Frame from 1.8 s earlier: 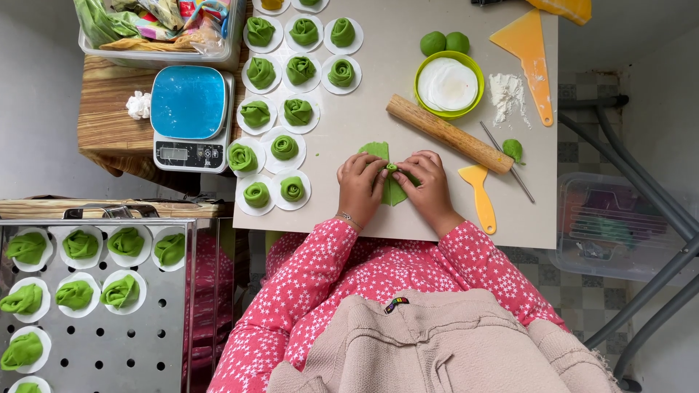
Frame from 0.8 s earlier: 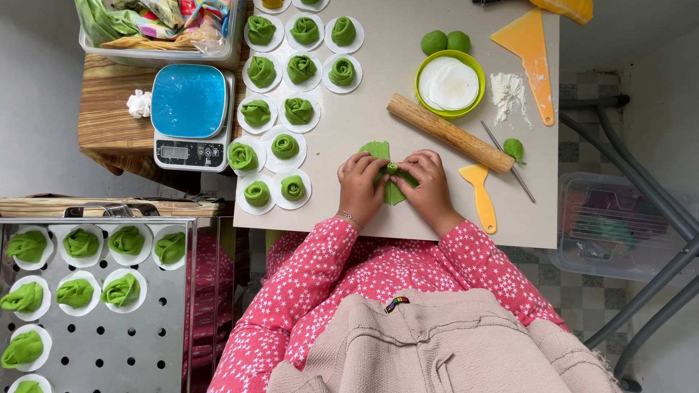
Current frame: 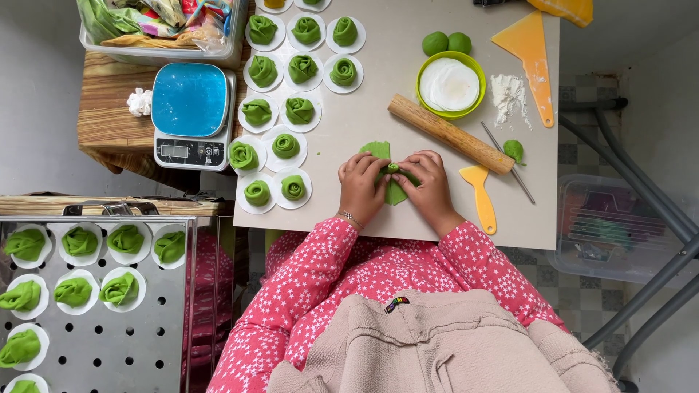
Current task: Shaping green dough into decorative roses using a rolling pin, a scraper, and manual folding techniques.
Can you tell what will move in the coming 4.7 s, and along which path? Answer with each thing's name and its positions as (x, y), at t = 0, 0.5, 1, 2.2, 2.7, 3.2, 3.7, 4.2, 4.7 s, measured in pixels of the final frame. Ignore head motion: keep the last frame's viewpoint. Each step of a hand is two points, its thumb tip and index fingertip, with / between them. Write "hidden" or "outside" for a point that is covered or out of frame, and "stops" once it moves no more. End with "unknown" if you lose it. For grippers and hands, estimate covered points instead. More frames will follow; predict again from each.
left hand: (386, 177)/(388, 164) (386, 172)/(388, 163) (385, 171)/(387, 165) (386, 171)/(386, 166) (386, 171)/(387, 166) (387, 170)/(386, 166) (366, 168)/(375, 158) (382, 226)/(391, 221) (397, 229)/(405, 208)
right hand: (393, 173)/(397, 165) (396, 172)/(398, 166) (398, 170)/(401, 168) (398, 170)/(398, 164) (398, 170)/(397, 164) (399, 170)/(397, 163) (432, 162)/(428, 155) (436, 184)/(438, 171) (422, 184)/(426, 174)

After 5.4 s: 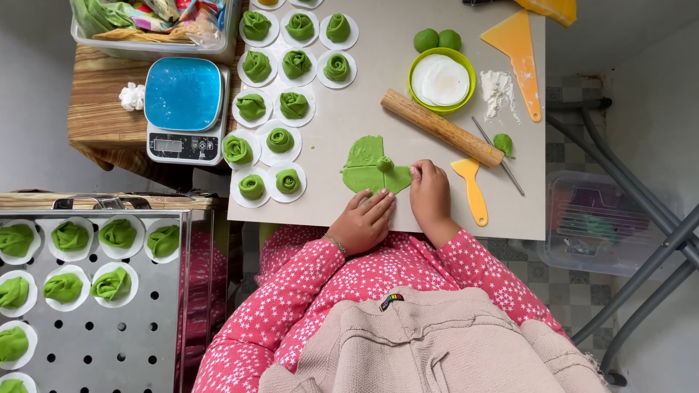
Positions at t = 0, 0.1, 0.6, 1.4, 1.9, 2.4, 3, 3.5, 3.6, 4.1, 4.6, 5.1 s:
left hand: (390, 222)/(397, 205) (389, 222)/(396, 205) (383, 219)/(390, 206) (385, 186)/(384, 187) (394, 187)/(397, 184) (396, 192)/(399, 191) (403, 207)/(406, 186) (404, 211)/(406, 193) (401, 208)/(404, 194) (402, 192)/(401, 190) stops
right hand: (414, 168)/(415, 168) (414, 166)/(415, 167) (404, 172)/(409, 174) (415, 159)/(413, 162) (415, 154)/(413, 151) (424, 164)/(426, 159) (411, 181)/(406, 163) (419, 182)/(419, 163) (430, 173)/(434, 159) (422, 167)/(430, 167) (427, 156)/(425, 156) (432, 156)/(431, 155)

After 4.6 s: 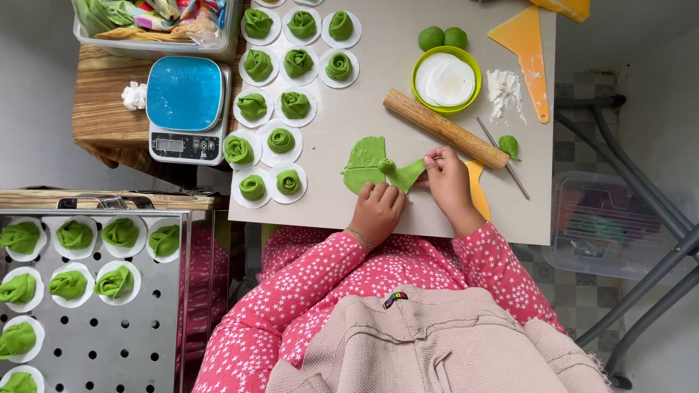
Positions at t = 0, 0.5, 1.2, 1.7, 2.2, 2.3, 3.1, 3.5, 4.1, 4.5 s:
left hand: (404, 195)/(398, 195) (401, 193)/(400, 193) (404, 199)/(402, 200) (410, 208)/(412, 186) (401, 225)/(401, 215) (389, 219)/(388, 211) (344, 185)/(345, 176) (346, 183)/(343, 167) (353, 165)/(351, 149) (354, 165)/(350, 148)
right hand: (430, 157)/(428, 157) (435, 158)/(435, 156) (434, 159)/(437, 158) (420, 175)/(424, 155) (406, 189)/(409, 163) (414, 185)/(417, 161) (367, 196)/(370, 185) (376, 188)/(377, 176) (372, 147)/(368, 133) (367, 148)/(370, 138)

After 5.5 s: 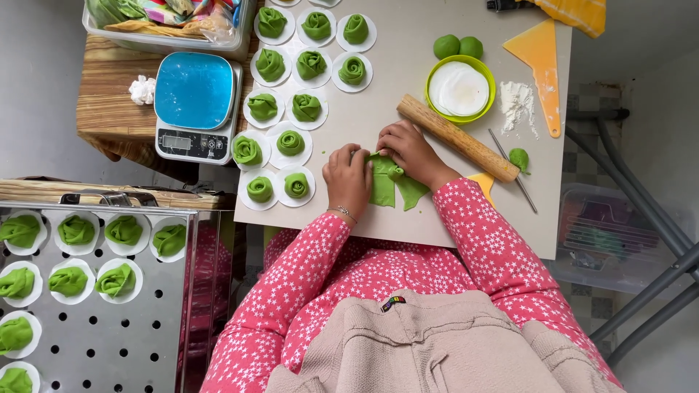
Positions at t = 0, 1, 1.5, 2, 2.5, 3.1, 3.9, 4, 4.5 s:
left hand: (368, 164)/(367, 157) (372, 167)/(371, 164) (380, 166)/(379, 162) (375, 149)/(375, 145) (361, 147)/(363, 142) (373, 180)/(362, 153) (378, 207)/(366, 174) (379, 207)/(367, 174) (376, 206)/(359, 174)
right hand: (378, 152)/(382, 150) (384, 156)/(387, 153) (399, 158)/(397, 157) (404, 145)/(404, 133) (409, 143)/(408, 131) (425, 159)/(411, 140) (429, 199)/(430, 176) (457, 197)/(458, 183) (520, 199)/(528, 199)

